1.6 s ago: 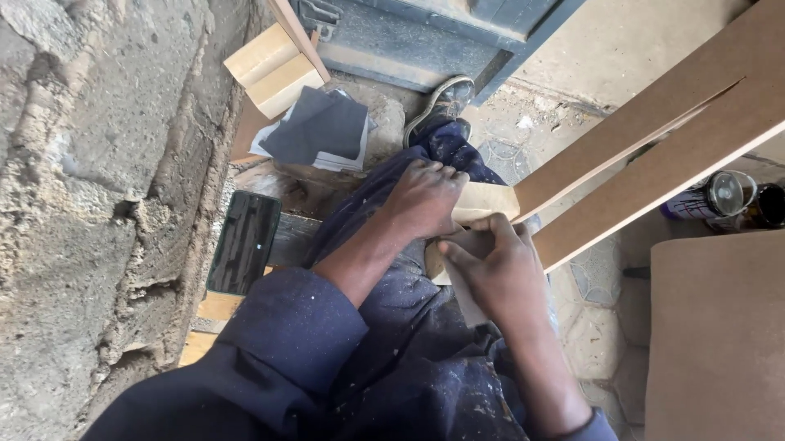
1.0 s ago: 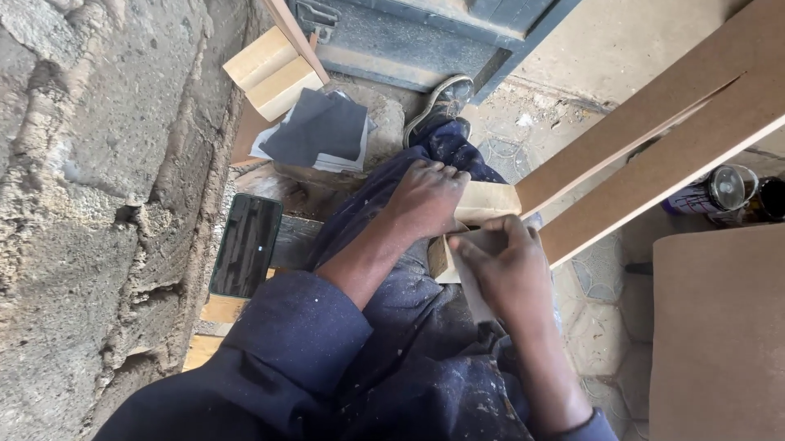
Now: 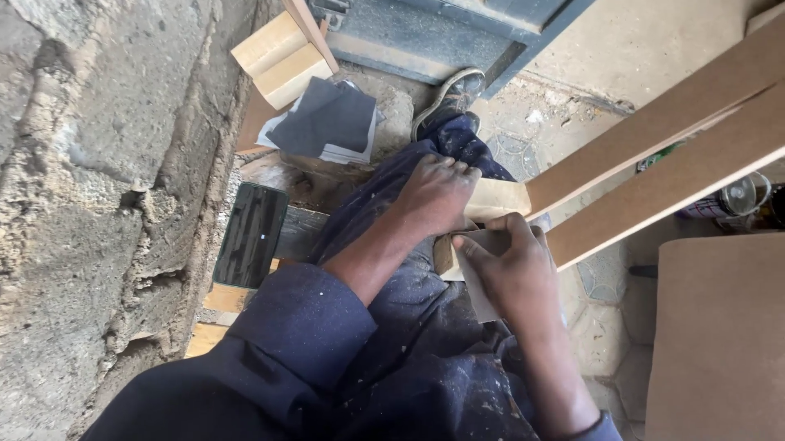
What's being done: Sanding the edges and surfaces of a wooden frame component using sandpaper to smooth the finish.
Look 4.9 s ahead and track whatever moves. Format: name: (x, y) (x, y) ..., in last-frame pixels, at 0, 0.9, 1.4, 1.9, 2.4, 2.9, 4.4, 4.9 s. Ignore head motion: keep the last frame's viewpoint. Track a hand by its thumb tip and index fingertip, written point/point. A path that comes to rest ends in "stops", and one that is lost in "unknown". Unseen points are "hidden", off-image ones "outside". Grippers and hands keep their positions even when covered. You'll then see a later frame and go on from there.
folded grey sandpaper piece: (483, 269) (493, 296) (483, 271) (484, 290) (536, 276) (477, 280) (527, 262) (464, 277)
left hand: (463, 207)/(467, 180) (466, 222)/(467, 183) (464, 220)/(465, 187) (460, 222)/(467, 188) (470, 231)/(465, 179) stops
right hand: (456, 242)/(491, 231) (464, 273)/(493, 259) (462, 247)/(491, 234) (464, 269)/(494, 246) (532, 294)/(530, 268) (475, 319)/(476, 261) (519, 293)/(527, 254) (451, 326)/(473, 257)

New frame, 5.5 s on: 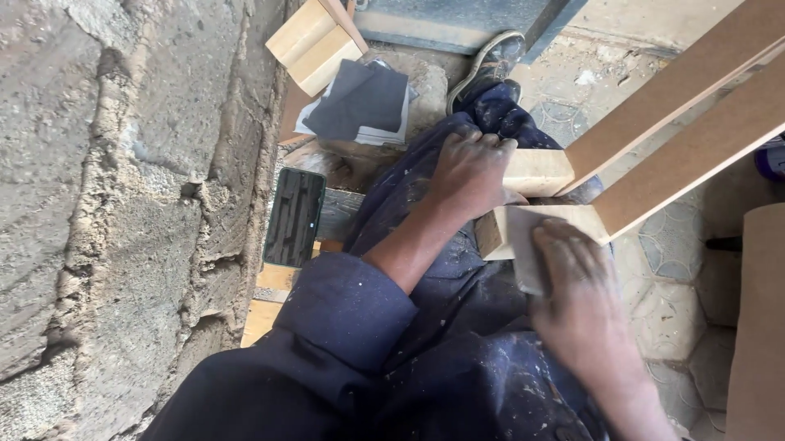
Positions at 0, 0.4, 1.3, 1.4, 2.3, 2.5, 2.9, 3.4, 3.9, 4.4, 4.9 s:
slotted wooden frame with two block feet: (656, 175) (668, 172) (675, 162) (682, 158) (677, 158) (679, 160) (675, 161) (672, 155) (665, 155) (673, 156) (674, 154)
folded grey sandpaper piece: (529, 247) (527, 243) (534, 224) (564, 214) (553, 217) (560, 215) (548, 230) (568, 230) (536, 243) (578, 243) (582, 242)
left hand: (521, 196)/(503, 147) (515, 192)/(506, 146) (484, 199)/(501, 159) (491, 205)/(502, 163) (479, 206)/(504, 158) (481, 207)/(506, 155) (483, 204)/(507, 154) (503, 195)/(518, 174) (495, 186)/(502, 200) (517, 200)/(501, 198) (517, 196)/(499, 195)
right hand: (556, 290)/(545, 231) (552, 282)/(528, 223) (580, 258)/(527, 211) (595, 232)/(568, 205) (585, 235)/(556, 209) (589, 242)/(555, 209) (582, 253)/(547, 220) (592, 259)/(567, 213) (550, 268)/(530, 225) (593, 270)/(579, 228) (583, 267)/(586, 228)

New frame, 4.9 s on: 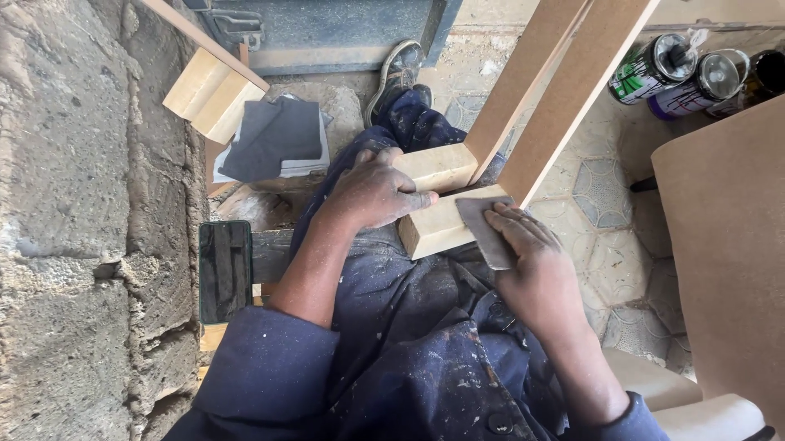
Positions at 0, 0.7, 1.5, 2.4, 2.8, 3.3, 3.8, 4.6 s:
slotted wooden frame with two block feet: (551, 126) (552, 129) (549, 127) (554, 138) (564, 142) (580, 147) (570, 162) (567, 153)
folded grey sandpaper piece: (487, 229) (488, 227) (503, 213) (451, 212) (445, 217) (467, 215) (447, 235) (446, 242)
left hand: (428, 199)/(416, 200) (427, 237)/(422, 208) (426, 200)/(419, 199) (426, 268)/(411, 215) (416, 263)/(405, 207) (426, 262)/(413, 209) (430, 258)/(409, 218) (425, 255)/(405, 216)
right hand: (494, 252)/(487, 216) (515, 253)/(477, 218) (500, 222)/(531, 192) (448, 221)/(452, 188) (430, 236)/(434, 192) (448, 241)/(453, 191) (413, 227)/(439, 203) (421, 231)/(441, 208)

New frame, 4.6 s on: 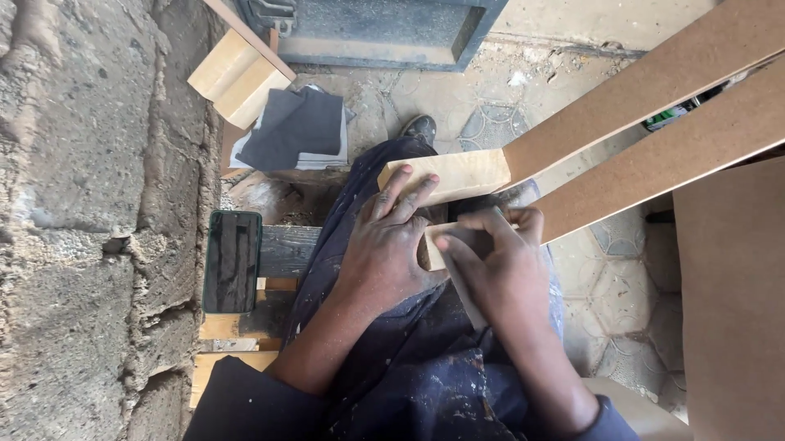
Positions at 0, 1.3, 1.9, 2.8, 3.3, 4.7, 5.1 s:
slotted wooden frame with two block feet: (608, 185) (596, 186) (609, 167) (610, 166) (611, 168) (611, 164) (607, 162)
folded grey sandpaper piece: (466, 260) (472, 262) (491, 271) (472, 270) (478, 269) (462, 244) (468, 236)
right hand: (441, 244)/(464, 223) (448, 246)/(481, 227) (469, 267)/(515, 243) (456, 293)/(468, 250) (455, 285)/(465, 253) (450, 257)/(447, 238) (450, 243)/(455, 233)

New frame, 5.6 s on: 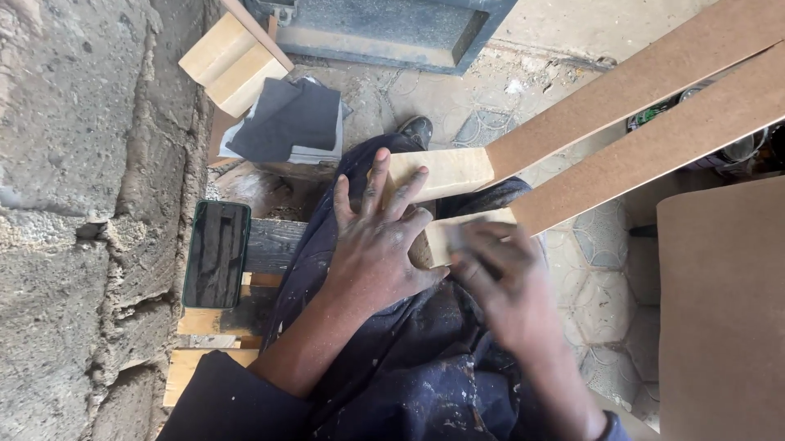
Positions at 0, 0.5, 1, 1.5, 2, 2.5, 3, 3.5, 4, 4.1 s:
folded grey sandpaper piece: (467, 247) (448, 260) (474, 237) (458, 249) (458, 276) (488, 253) (505, 249) (499, 243) (468, 214) (466, 211)
left hand: (445, 269)/(421, 231) (435, 269)/(420, 234) (440, 266)/(419, 233) (451, 267)/(414, 228) (431, 254)/(412, 232) (443, 265)/(414, 228) (449, 263)/(419, 227) (449, 264)/(418, 224) (449, 263)/(421, 215) (450, 264)/(422, 220)
right hand: (453, 261)/(457, 234) (429, 282)/(437, 254) (458, 246)/(465, 226) (444, 268)/(445, 243) (437, 301)/(445, 260) (465, 273)/(478, 236) (484, 266)/(499, 232) (480, 251)/(497, 227) (456, 230)/(461, 203) (452, 230)/(462, 194)

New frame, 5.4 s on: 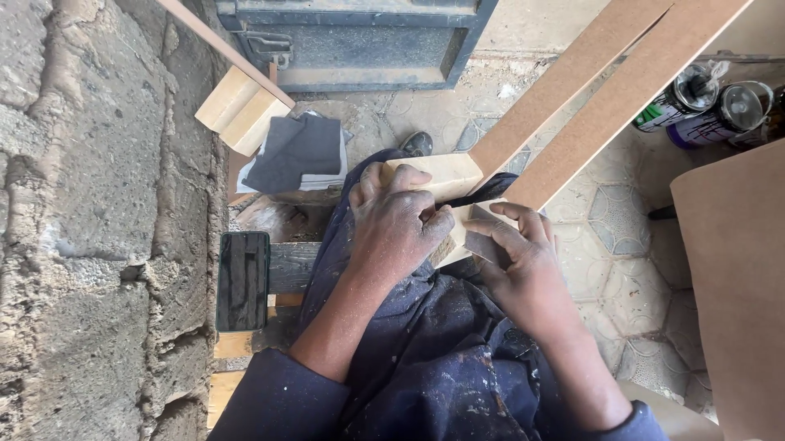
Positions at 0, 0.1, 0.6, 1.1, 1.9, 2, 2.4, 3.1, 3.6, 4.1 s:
slotted wooden frame with two block feet: (579, 137) (585, 135) (583, 144) (583, 146) (587, 151) (587, 150) (584, 149) (583, 149) (580, 149) (576, 147)
folded grey sandpaper piece: (488, 239) (489, 235) (464, 239) (468, 238) (463, 254) (481, 247) (513, 245) (463, 277) (510, 254) (499, 233)
left hand: (448, 214)/(425, 226) (446, 218)/(428, 228) (426, 221)/(435, 216) (429, 228)/(435, 202) (429, 221)/(429, 224) (427, 225)/(428, 227) (438, 218)/(424, 224) (426, 211)/(422, 225) stops
right hand: (476, 256)/(464, 224) (484, 262)/(474, 213) (475, 269)/(450, 226) (478, 274)/(459, 211) (480, 295)/(460, 217) (485, 289)/(490, 217) (505, 253)/(490, 222) (453, 279)/(453, 274) (510, 257)/(496, 240) (518, 259)/(484, 217)

